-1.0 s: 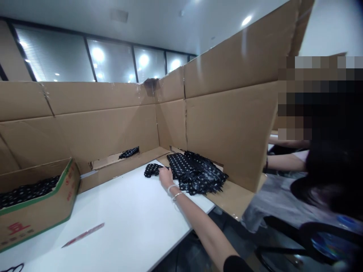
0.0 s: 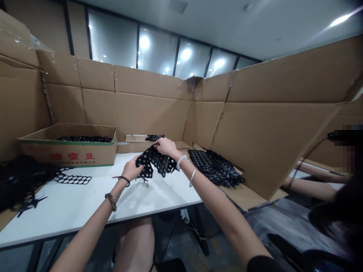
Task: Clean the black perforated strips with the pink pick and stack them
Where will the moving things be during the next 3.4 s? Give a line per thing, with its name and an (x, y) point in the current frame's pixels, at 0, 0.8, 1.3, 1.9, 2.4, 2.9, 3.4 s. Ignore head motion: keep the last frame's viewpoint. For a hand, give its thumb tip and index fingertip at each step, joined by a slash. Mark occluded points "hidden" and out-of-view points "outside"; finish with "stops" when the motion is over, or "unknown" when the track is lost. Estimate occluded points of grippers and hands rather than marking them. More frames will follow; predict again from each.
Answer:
black perforated strip: (147, 161) (127, 206) outside hidden outside outside outside
black perforated strip: (152, 160) (139, 204) outside outside outside (234, 258) outside
black perforated strip: (166, 162) (157, 166) stops
black perforated strip: (168, 163) (160, 167) stops
left hand: (142, 165)/(142, 157) (119, 183)/(133, 183) outside outside outside outside outside
right hand: (155, 146)/(154, 147) (145, 178)/(153, 189) outside outside unknown

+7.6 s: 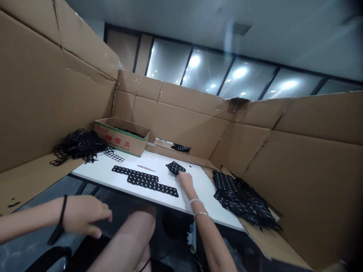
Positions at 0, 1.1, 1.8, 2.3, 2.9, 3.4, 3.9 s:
black perforated strip: (175, 168) (165, 139) (140, 146) (125, 175) (81, 143) (89, 160) (90, 177)
black perforated strip: (178, 168) (178, 142) (208, 168) (177, 176) (231, 180) (142, 121) hidden
left hand: (100, 231)/(112, 222) (155, 109)/(153, 115) (149, 128)/(146, 131) (147, 132)/(145, 135) (88, 116)/(88, 115) (96, 126)/(96, 129) (109, 150)/(107, 153)
right hand: (181, 172)/(179, 173) (201, 122)/(195, 128) (200, 136)/(198, 145) (166, 143)/(170, 149) (228, 158)/(229, 160) (138, 99)/(148, 102) unknown

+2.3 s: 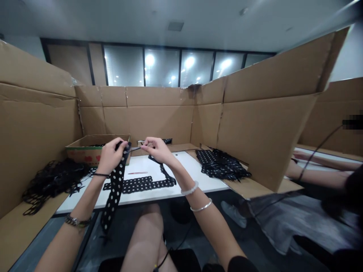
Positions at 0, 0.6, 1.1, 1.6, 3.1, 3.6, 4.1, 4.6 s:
black perforated strip: (115, 189) (56, 177) (72, 191) (79, 208) (136, 184) stops
black perforated strip: (163, 169) (205, 154) (116, 131) hidden (136, 172) stops
left hand: (122, 141)/(123, 145) (54, 146)/(54, 146) (68, 154)/(69, 157) (92, 172)/(91, 176) (73, 210)/(66, 216) unknown
right hand: (142, 145)/(148, 149) (198, 138)/(199, 139) (104, 113)/(115, 113) unknown

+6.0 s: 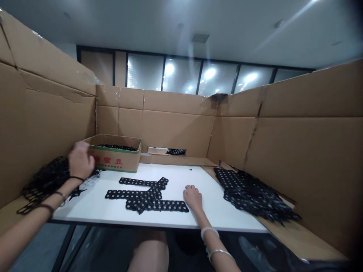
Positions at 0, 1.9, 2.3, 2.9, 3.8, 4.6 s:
black perforated strip: hidden hidden (236, 183) (210, 179) (146, 212) (140, 200)
black perforated strip: hidden hidden (239, 185) (215, 181) (162, 209) (225, 189)
black perforated sheet: hidden hidden hidden (220, 186) (202, 198) (202, 198)
right hand: (186, 191)/(186, 189) (230, 185)/(226, 183) (231, 184)/(229, 181) (208, 156)/(203, 160) (162, 165)/(170, 174) (212, 179)/(213, 184)

